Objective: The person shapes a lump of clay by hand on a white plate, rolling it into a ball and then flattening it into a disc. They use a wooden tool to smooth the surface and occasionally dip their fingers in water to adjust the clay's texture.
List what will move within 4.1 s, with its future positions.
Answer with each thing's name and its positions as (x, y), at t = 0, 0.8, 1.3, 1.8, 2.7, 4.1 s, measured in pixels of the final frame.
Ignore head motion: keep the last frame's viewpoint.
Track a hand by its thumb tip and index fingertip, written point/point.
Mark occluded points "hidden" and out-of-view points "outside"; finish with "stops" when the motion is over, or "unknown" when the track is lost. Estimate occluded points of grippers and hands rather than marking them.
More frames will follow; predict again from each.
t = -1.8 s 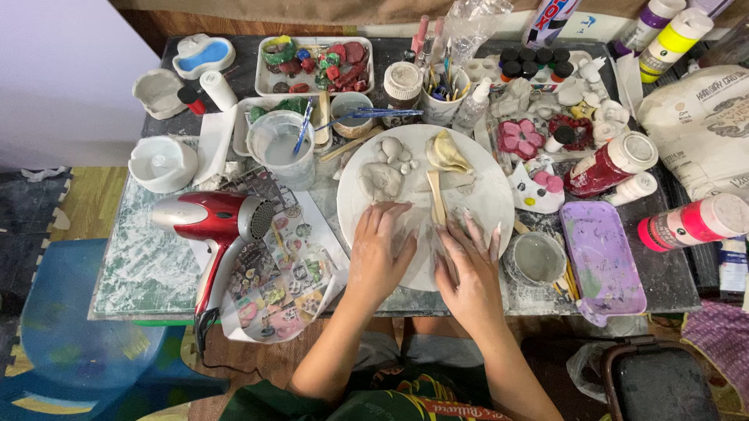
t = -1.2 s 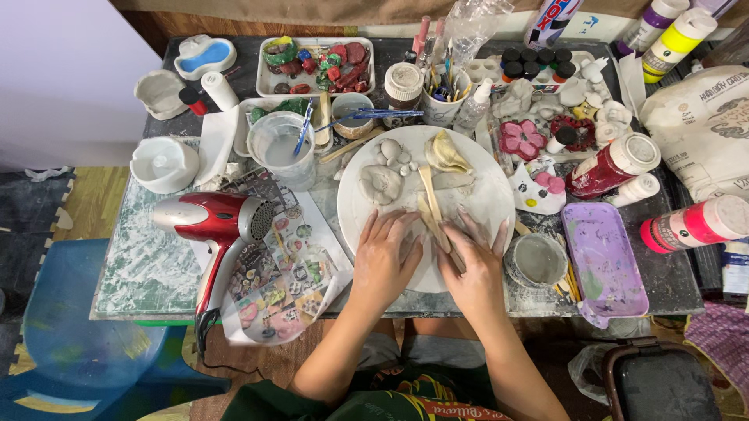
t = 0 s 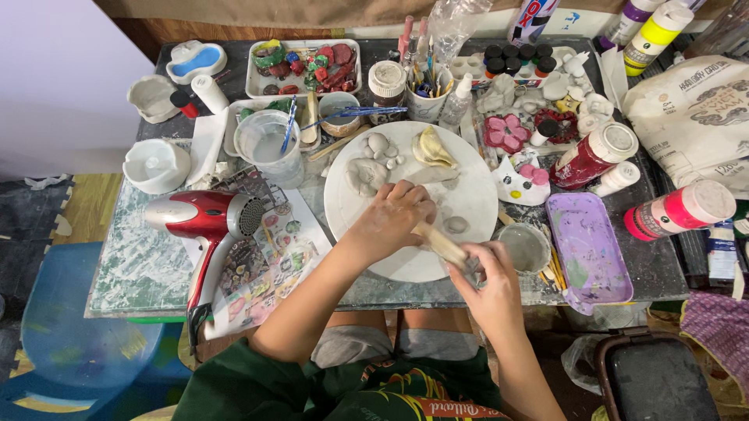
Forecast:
large gray clay lump: (366, 175) (366, 175) (366, 175) (366, 175) (351, 200) (420, 227)
bunch of flat wooden sculpting tools: (438, 242) (391, 230) (265, 224) (285, 223) (284, 234) (284, 234)
small gray clay piece: (455, 225) (454, 230) (449, 199) (399, 162) stops
left hand: (422, 246)/(426, 223) (372, 227)/(374, 221) (267, 223)/(260, 223) (289, 224)/(283, 200) (383, 223)/(324, 184) (398, 201)/(409, 171)
right hand: (450, 268)/(462, 249) (450, 240)/(454, 221) (451, 208)/(455, 191) (402, 174)/(401, 153) (427, 194)/(433, 170) (458, 207)/(412, 199)

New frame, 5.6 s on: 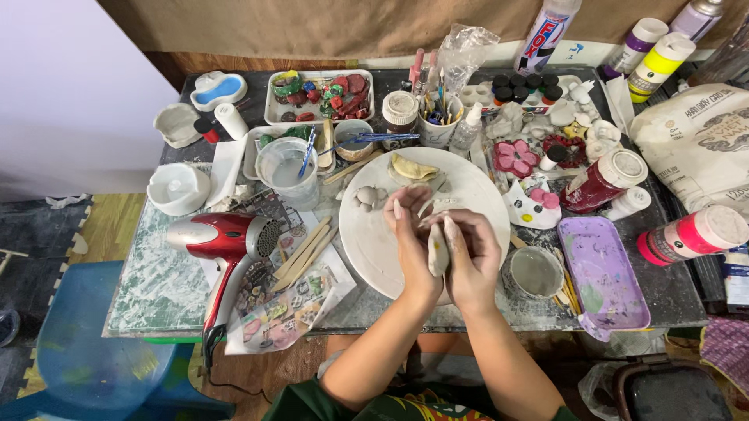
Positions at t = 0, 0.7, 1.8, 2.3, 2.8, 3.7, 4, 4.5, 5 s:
large gray clay lump: (438, 249) (450, 233) (456, 234) (443, 237) (462, 245) (434, 251) (444, 233) (435, 240) (437, 247)
left hand: (405, 215)/(411, 193) (439, 235)/(436, 217) (323, 212)/(318, 204) (424, 244)/(421, 239) (401, 228)/(399, 212) (411, 221)/(429, 230) (441, 227)/(402, 195) (418, 222)/(434, 202) (418, 218)/(443, 233)
right hand: (449, 227)/(445, 217) (469, 219)/(440, 203) (482, 219)/(450, 205) (468, 215)/(433, 207) (494, 227)/(460, 229) (479, 227)/(461, 198) (464, 215)/(433, 214) (451, 241)/(444, 194) (481, 225)/(446, 189)

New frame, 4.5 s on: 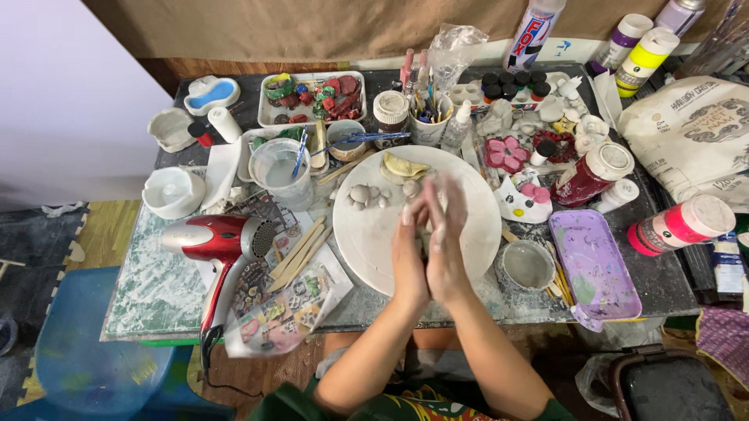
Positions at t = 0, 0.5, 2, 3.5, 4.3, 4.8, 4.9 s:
large gray clay lump: (426, 237) (428, 245) (436, 255) (429, 254) (413, 247) (443, 253) (431, 251)
left hand: (408, 220)/(424, 200) (408, 216)/(434, 231) (426, 243)/(391, 202) (386, 235)/(397, 201) (391, 212)/(404, 247) (430, 228)/(432, 211) (415, 220)/(392, 180)
right hand: (440, 237)/(432, 192) (469, 221)/(435, 187) (483, 218)/(441, 246) (433, 231)/(423, 252) (472, 263)/(472, 198) (455, 238)/(466, 186) (444, 247)/(435, 198)

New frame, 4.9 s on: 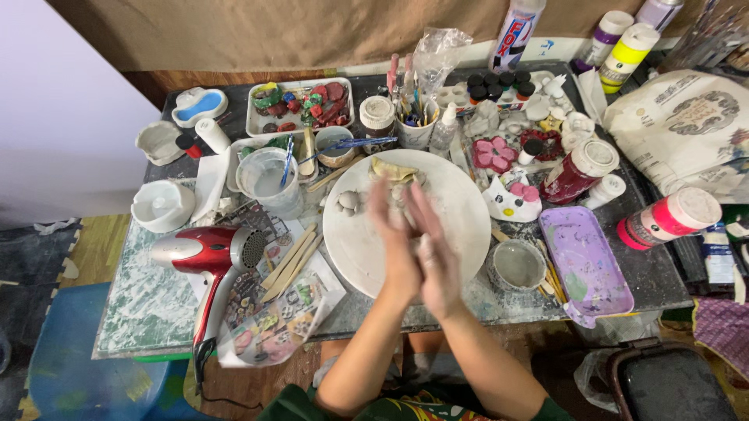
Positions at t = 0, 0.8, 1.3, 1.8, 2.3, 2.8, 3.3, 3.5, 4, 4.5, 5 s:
large gray clay lump: (418, 248) (420, 250) (433, 249) (426, 241) (414, 244) (430, 236) (436, 232) (436, 232) (433, 234) (439, 241) (440, 237)
left hand: (401, 218)/(378, 179) (398, 228)/(421, 204) (363, 225)/(385, 193) (425, 225)/(425, 202) (391, 214)/(410, 201) (406, 220)/(418, 210) (416, 223)/(423, 205) (414, 227)/(420, 205) (420, 218)/(420, 207) (427, 222)/(438, 211) (420, 229)/(438, 212)
right hand: (430, 243)/(420, 196) (413, 246)/(403, 207) (451, 212)/(427, 233) (430, 223)/(435, 173) (513, 257)/(520, 248) (509, 276)/(512, 263) (442, 279)/(442, 240) (439, 275)/(431, 237) (467, 286)/(461, 248) (505, 289)/(508, 269) (440, 287)/(429, 244)

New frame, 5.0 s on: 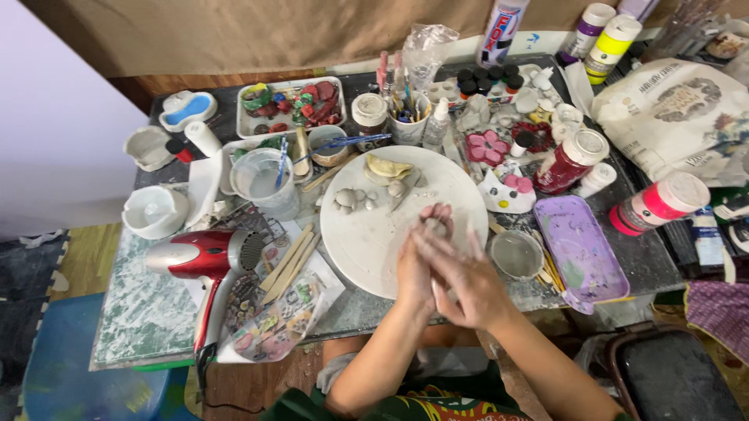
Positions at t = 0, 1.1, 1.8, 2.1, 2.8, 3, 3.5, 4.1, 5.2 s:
large gray clay lump: (434, 232) (438, 241) (389, 252) (375, 250) (407, 245) (414, 242) (419, 241) (418, 229) (454, 206)
left hand: (414, 224)/(431, 207) (407, 235)/(426, 204) (331, 240)/(368, 187) (364, 221)/(382, 190) (418, 256)/(398, 184) (452, 273)/(393, 188) (376, 266)/(351, 214) (409, 209)/(427, 207) (426, 246)/(417, 180)
right hand: (436, 281)/(423, 238) (423, 233)/(436, 192) (360, 253)/(355, 224) (361, 258)/(363, 210) (417, 214)/(390, 180) (424, 217)/(388, 206) (432, 214)/(411, 234) (411, 251)/(433, 181) (476, 190)/(435, 172)

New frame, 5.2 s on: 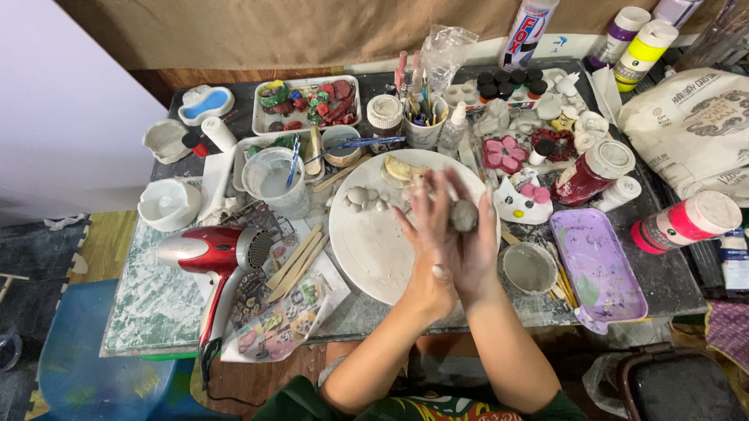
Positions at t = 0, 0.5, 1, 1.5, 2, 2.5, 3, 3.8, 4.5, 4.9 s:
large gray clay lump: (463, 216) (428, 218) (431, 248) (442, 257) (440, 272) (423, 259) (420, 256) (413, 251) (417, 260) (438, 260)
left hand: (431, 260)/(426, 189) (426, 212)/(420, 179) (417, 220)/(409, 178) (400, 275)/(388, 209) (408, 230)/(438, 196) (407, 230)/(440, 210) (420, 235)/(437, 225) (384, 216)/(414, 185) (399, 257)/(414, 191) (423, 229)/(440, 204)
right hand: (488, 200)/(446, 179) (445, 228)/(441, 187) (443, 224)/(440, 180) (472, 211)/(457, 246) (466, 218)/(482, 169) (400, 277)/(403, 197) (395, 283)/(397, 213) (411, 255)/(418, 191) (407, 264)/(414, 190) (389, 316)/(384, 243)

